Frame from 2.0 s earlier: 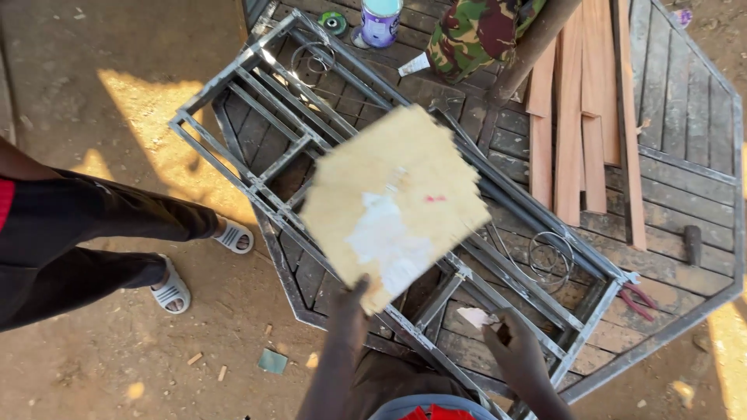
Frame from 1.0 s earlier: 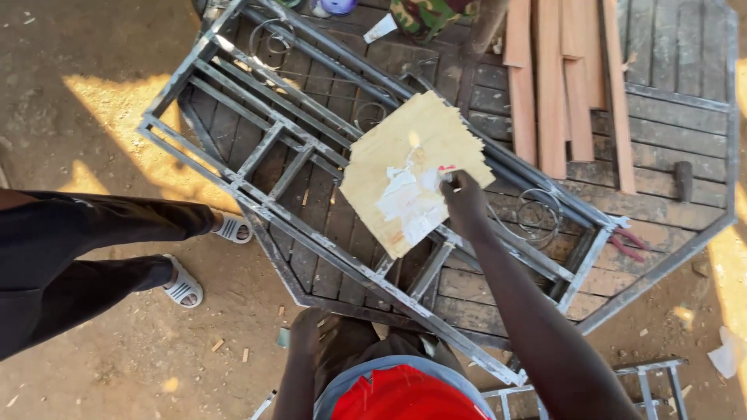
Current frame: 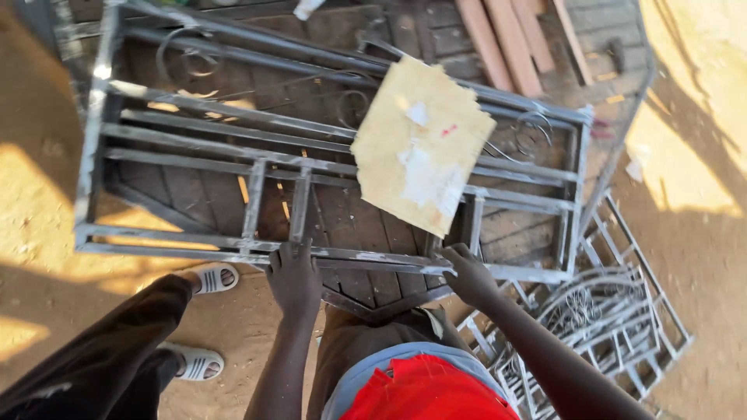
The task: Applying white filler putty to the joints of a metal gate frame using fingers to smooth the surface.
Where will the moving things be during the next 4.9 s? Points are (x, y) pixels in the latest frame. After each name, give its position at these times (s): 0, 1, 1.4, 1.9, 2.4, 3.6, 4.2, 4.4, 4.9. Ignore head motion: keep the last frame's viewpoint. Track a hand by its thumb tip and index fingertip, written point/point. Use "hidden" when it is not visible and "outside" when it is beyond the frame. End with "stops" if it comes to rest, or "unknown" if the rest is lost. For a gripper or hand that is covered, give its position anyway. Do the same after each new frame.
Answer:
metal gate frame: (338, 157) (370, 177) stops
left hand: (311, 262)/(308, 244) (352, 288)/(346, 273) (359, 293)/(346, 273) (351, 295)/(344, 274) (354, 307)/(341, 281) (358, 304)/(344, 284) (323, 324)/(311, 311) (305, 340)/(295, 327) (269, 368)/(262, 359)
right hand: (444, 275)/(438, 254) (461, 288)/(469, 263) (460, 291)/(465, 261) outside (467, 249)/(462, 215) (443, 265)/(464, 227) (355, 315)/(339, 271) (316, 309)/(293, 277) (279, 285)/(264, 266)

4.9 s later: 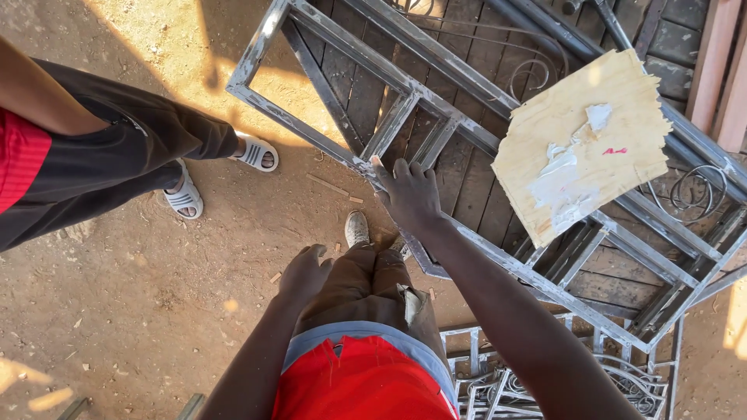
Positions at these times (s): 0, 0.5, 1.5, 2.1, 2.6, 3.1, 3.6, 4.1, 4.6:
left hand: (329, 260)/(323, 250) (325, 257)/(318, 246) (312, 261)/(307, 250) (309, 259)/(304, 250) (305, 264)/(299, 255) (304, 259)/(299, 248) (299, 268)/(292, 260) stops
right hand: (380, 195)/(377, 169) (383, 183)/(381, 162) (378, 200)/(374, 186) (400, 158)/(404, 125) (405, 120)/(421, 96) (405, 114)/(416, 101) (411, 116)/(424, 90) (406, 119)/(413, 91) (394, 125)/(395, 106)

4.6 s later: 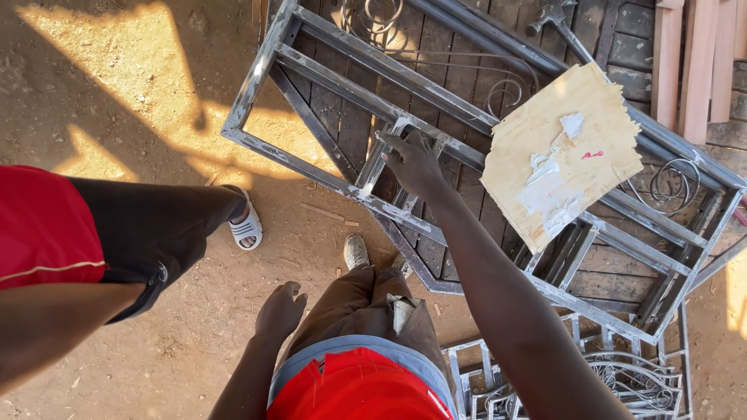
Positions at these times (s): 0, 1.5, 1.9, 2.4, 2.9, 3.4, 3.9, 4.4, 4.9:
left hand: (304, 296)/(297, 288) (393, 303)/(379, 293) (393, 301)/(381, 290) (350, 295)/(346, 284) (252, 294)/(255, 293) (208, 303)/(217, 305) (203, 286)/(212, 287) (189, 295)/(200, 293) (191, 285)/(203, 284)
right hand: (385, 150)/(383, 133) (541, 264)/(566, 228) (541, 271)/(572, 238) (373, 252)/(383, 200) (237, 180)/(240, 130) (224, 166)/(230, 125) (210, 152)/(235, 120) (217, 162)/(234, 124) (213, 168)/(205, 129)

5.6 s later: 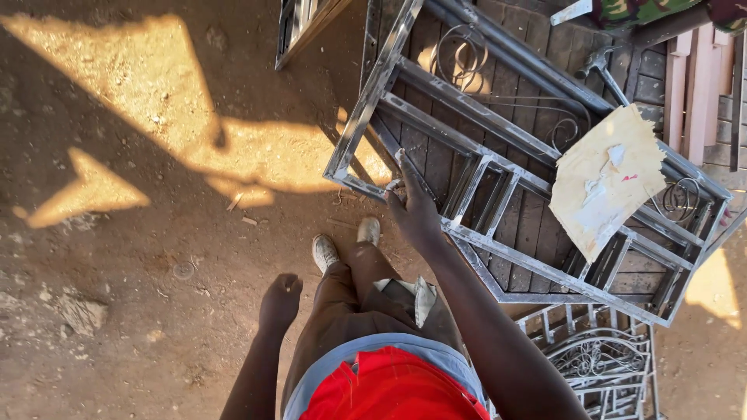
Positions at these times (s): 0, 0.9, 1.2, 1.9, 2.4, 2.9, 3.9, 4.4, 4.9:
left hand: (300, 279)/(294, 278) (359, 126)/(348, 130) stops
right hand: (391, 194)/(406, 162) (376, 127)/(390, 84) (368, 129)/(384, 86) (359, 118)/(367, 72) (375, 124)/(393, 90) (366, 119)/(360, 93) (400, 85)/(397, 58) (397, 81)/(392, 51) (381, 82)/(371, 64)

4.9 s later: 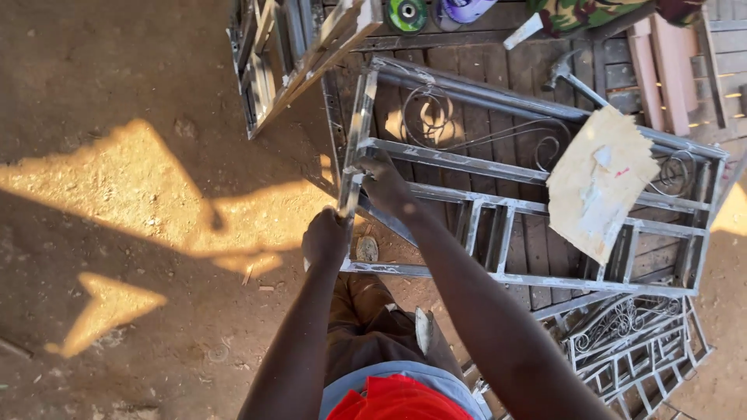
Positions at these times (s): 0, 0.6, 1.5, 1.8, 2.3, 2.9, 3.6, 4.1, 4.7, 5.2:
left hand: (350, 220)/(341, 225) (388, 227)/(380, 223) (463, 245)/(451, 248) (470, 238)/(459, 244) (451, 249)/(442, 252) (366, 216)/(341, 212) (381, 291)/(359, 282) (356, 274)/(344, 266) (383, 133)/(388, 132) (389, 140)/(387, 134)
right hand: (365, 183)/(350, 167) (544, 250)/(550, 258) (611, 262)/(630, 235) (607, 262)/(626, 247) (598, 242)/(614, 212) (497, 228)/(503, 207) (481, 314)/(504, 299) (418, 371)/(447, 350) (342, 201)/(389, 200) (336, 159)/(385, 150)

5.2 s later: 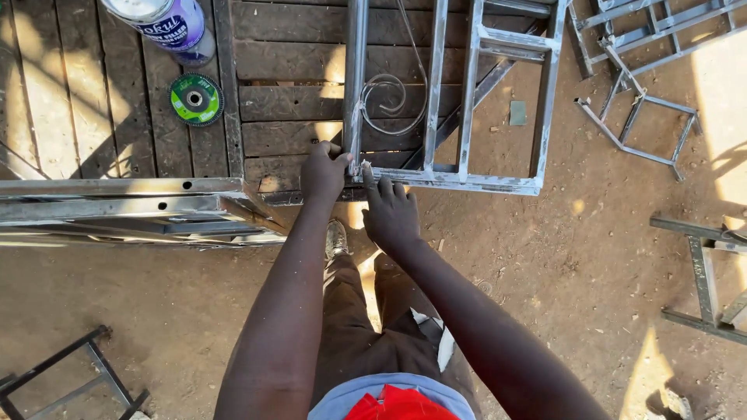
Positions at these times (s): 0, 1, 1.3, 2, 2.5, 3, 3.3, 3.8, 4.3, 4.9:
left hand: (351, 154)/(342, 152) (348, 156)/(340, 153) (348, 156)/(340, 155) (339, 165)/(342, 164) (341, 166)/(344, 166) (341, 167)/(344, 167) (342, 166)/(344, 165) (340, 167)/(343, 166) (333, 150)/(333, 160) (375, 235)/(373, 243)
right hand: (366, 214)/(365, 166) (360, 188)/(375, 161) (353, 190)/(358, 163) (357, 201)/(366, 164) (348, 211)/(354, 171) (347, 204)/(348, 165) (354, 208)/(360, 165) (347, 204)/(370, 163) (399, 227)/(417, 187) (507, 284)/(536, 259)

